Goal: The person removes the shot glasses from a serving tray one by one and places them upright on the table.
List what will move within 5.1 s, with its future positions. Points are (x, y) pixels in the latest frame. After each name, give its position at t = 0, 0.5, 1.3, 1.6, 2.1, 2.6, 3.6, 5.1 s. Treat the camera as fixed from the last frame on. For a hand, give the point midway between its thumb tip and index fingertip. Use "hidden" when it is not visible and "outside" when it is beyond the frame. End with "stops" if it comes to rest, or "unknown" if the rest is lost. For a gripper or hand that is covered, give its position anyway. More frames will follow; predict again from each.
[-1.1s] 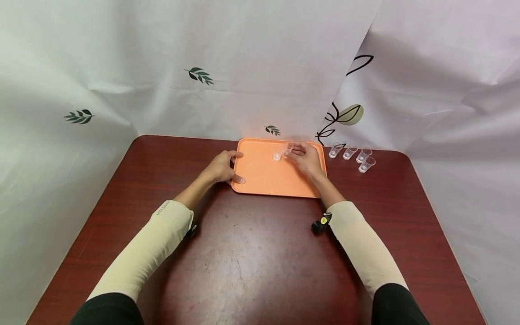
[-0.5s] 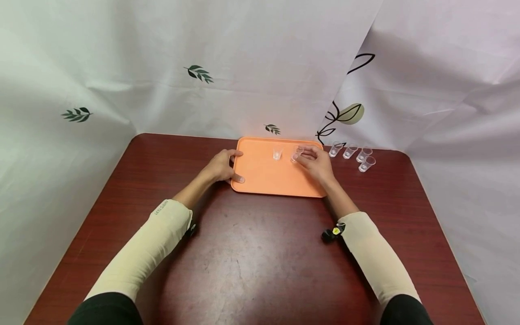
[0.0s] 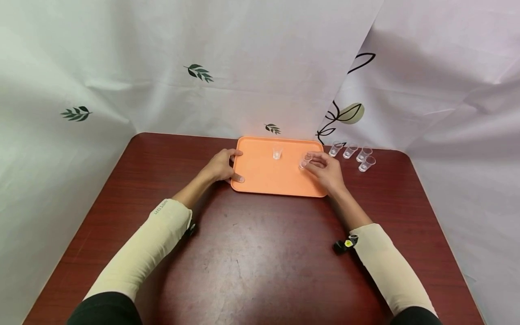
clear shot glass: (306, 162) (319, 167) (340, 170) (344, 170) (348, 165) (349, 165) hidden (349, 163)
right hand: (303, 158) (316, 164) (338, 168) (343, 168) (349, 161) (349, 162) (327, 163) (273, 150)

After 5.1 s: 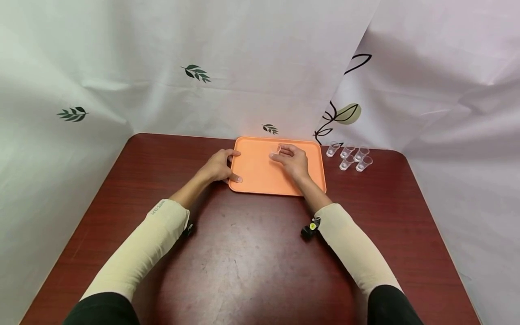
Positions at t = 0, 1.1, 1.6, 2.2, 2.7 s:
clear shot glass: (275, 154) (293, 163) (314, 165) (331, 163) (332, 163)
right hand: (271, 150) (290, 159) (313, 159) (330, 157) (330, 158)

